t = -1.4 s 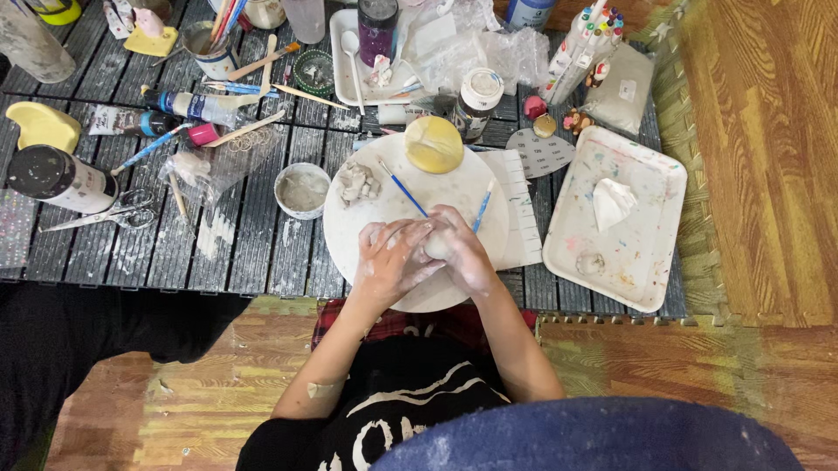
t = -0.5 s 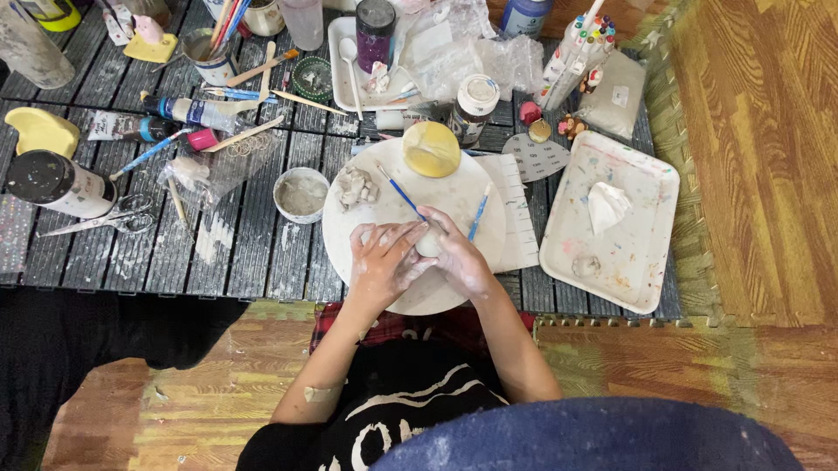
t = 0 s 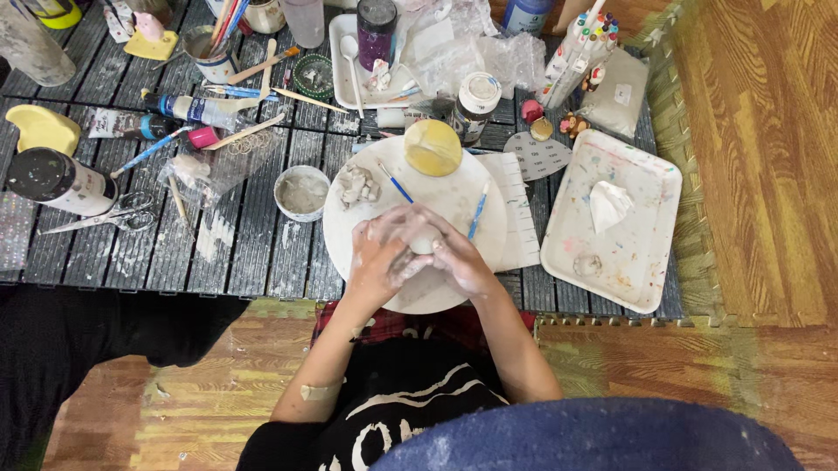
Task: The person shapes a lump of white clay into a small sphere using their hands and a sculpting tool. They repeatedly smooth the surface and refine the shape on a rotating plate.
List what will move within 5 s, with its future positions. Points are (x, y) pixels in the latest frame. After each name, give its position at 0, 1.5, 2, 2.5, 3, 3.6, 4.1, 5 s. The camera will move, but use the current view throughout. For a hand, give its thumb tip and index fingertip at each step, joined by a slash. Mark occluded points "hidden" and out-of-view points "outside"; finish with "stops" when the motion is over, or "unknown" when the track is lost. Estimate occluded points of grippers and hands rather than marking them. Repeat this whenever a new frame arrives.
left hand: (432, 263)/(421, 220) (419, 259)/(410, 218) (415, 262)/(403, 218) (418, 263)/(394, 214) (418, 261)/(397, 215) (418, 254)/(401, 217) (421, 262)/(414, 222) (420, 261)/(408, 225)
right hand: (438, 241)/(419, 210) (413, 254)/(418, 228) (416, 260)/(417, 228) (414, 261)/(422, 228) (414, 262)/(417, 233) (410, 268)/(420, 224) (416, 260)/(425, 240) (417, 265)/(412, 236)

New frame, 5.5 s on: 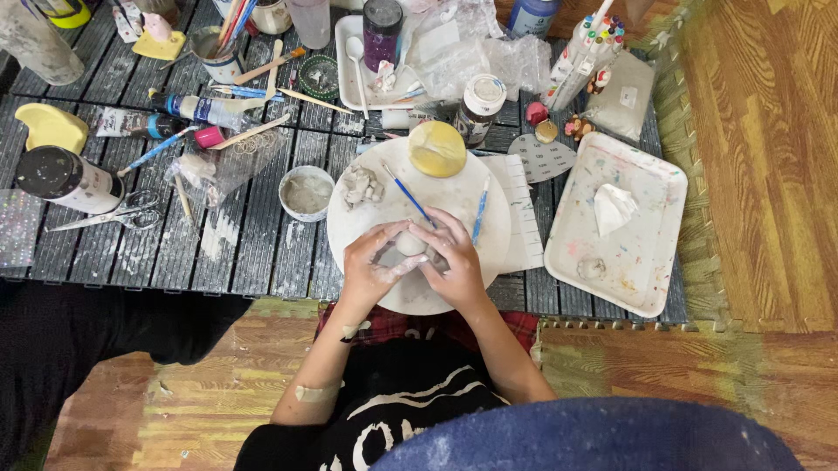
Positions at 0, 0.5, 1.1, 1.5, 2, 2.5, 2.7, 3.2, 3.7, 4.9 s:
small white clay ball: (410, 242) (400, 230) (417, 243) (418, 245) (420, 242) (419, 244) (419, 241) (416, 237) (403, 232) (432, 215)
left hand: (423, 258)/(409, 220) (409, 248)/(403, 211) (420, 257)/(409, 230) (425, 259)/(406, 236) (426, 261)/(413, 230) (425, 260)/(411, 228) (427, 261)/(411, 225) (414, 256)/(395, 209) (415, 252)/(405, 210) (434, 236)/(426, 192)
right hand: (420, 259)/(413, 228) (411, 265)/(424, 212) (416, 259)/(421, 230) (415, 260)/(428, 231) (419, 256)/(432, 229) (418, 256)/(432, 233) (415, 261)/(431, 218) (420, 255)/(430, 225) (417, 255)/(421, 203) (431, 226)/(431, 187)

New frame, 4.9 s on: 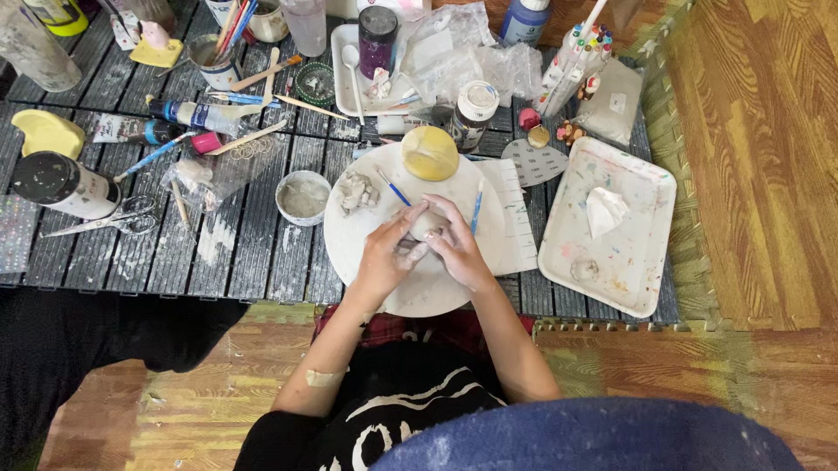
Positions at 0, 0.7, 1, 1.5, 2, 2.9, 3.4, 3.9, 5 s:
right hand: (426, 238)/(426, 199) (424, 241)/(423, 205) (436, 230)/(423, 207) (441, 227)/(426, 213) (441, 234)/(428, 215) (429, 242)/(427, 216) (428, 241)/(427, 218) (446, 221)/(433, 222) (425, 238)/(426, 218)

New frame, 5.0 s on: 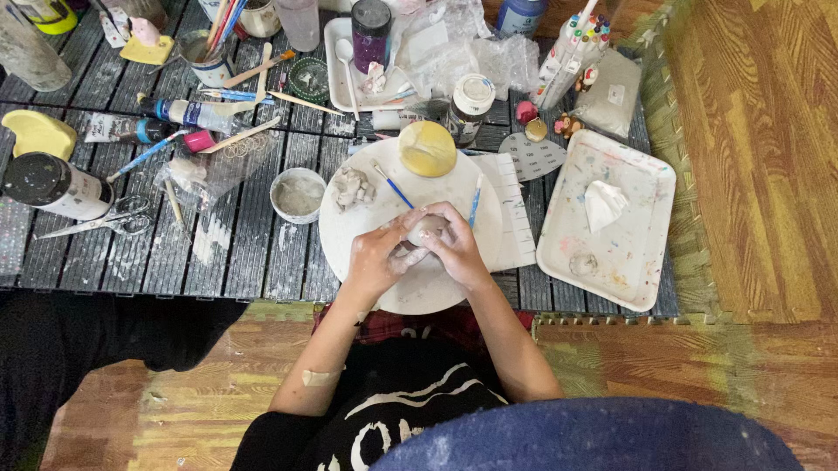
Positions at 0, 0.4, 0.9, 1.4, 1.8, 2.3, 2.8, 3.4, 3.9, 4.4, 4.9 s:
right hand: (423, 236)/(423, 216) (428, 234)/(422, 205) (419, 237)/(420, 212) (437, 220)/(424, 212) (444, 222)/(424, 214) (447, 218)/(423, 194) (449, 217)/(419, 201) (441, 218)/(406, 218) (442, 216)/(404, 221) (444, 220)/(414, 211) (439, 217)/(411, 207)

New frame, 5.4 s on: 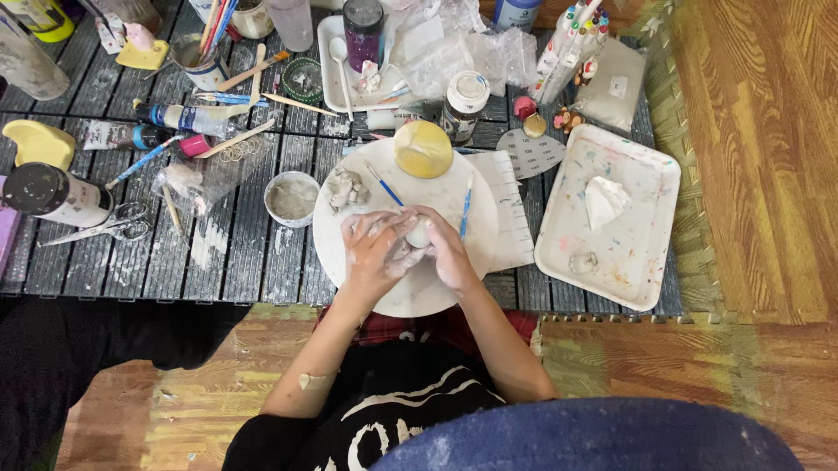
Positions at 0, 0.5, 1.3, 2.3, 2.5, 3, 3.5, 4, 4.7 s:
small white clay ball: (418, 233) (416, 229) (422, 238) (402, 226) (401, 228) (403, 235) (404, 231) (401, 230) (429, 244)
left hand: (426, 250)/(411, 219) (428, 248)/(407, 217) (423, 254)/(411, 226) (410, 244)/(394, 212) (409, 246)/(394, 214) (416, 253)/(399, 220) (412, 249)/(398, 218) (409, 247)/(390, 217) (427, 259)/(424, 227)
right hand: (431, 219)/(406, 209) (428, 223)/(408, 204) (445, 216)/(413, 209) (419, 232)/(415, 208) (418, 236)/(418, 214) (416, 248)/(432, 204) (412, 246)/(423, 222) (450, 220)/(433, 204) (459, 187)/(415, 171)

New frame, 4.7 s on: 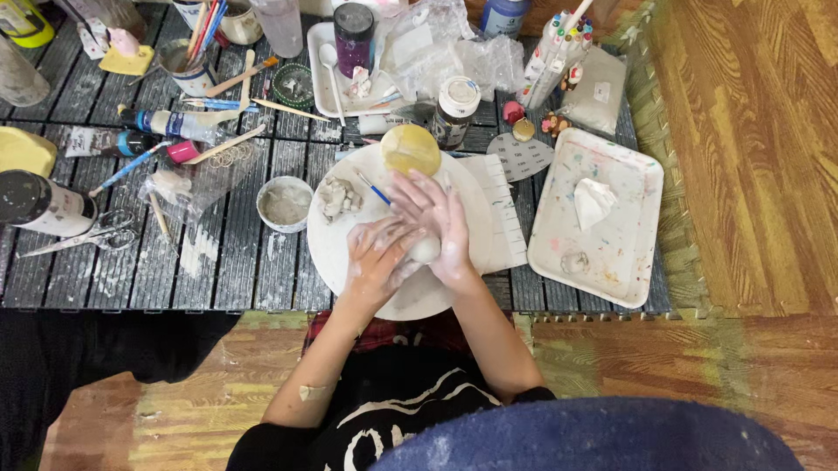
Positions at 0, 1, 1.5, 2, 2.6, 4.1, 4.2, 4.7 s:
small white clay ball: (424, 247) (395, 239) (393, 235) (408, 249) (412, 257) (427, 244) stops
left hand: (422, 261)/(419, 230) (413, 249)/(386, 220) (407, 245)/(386, 216) (418, 260)/(409, 231) (424, 268)/(417, 238) (424, 265)/(421, 235) stops
right hand: (453, 191)/(408, 175) (425, 237)/(415, 211) (400, 263)/(417, 209) (424, 245)/(404, 221) (432, 257)/(399, 240) (449, 235)/(418, 210) (439, 243)/(416, 213) (452, 230)/(417, 214)

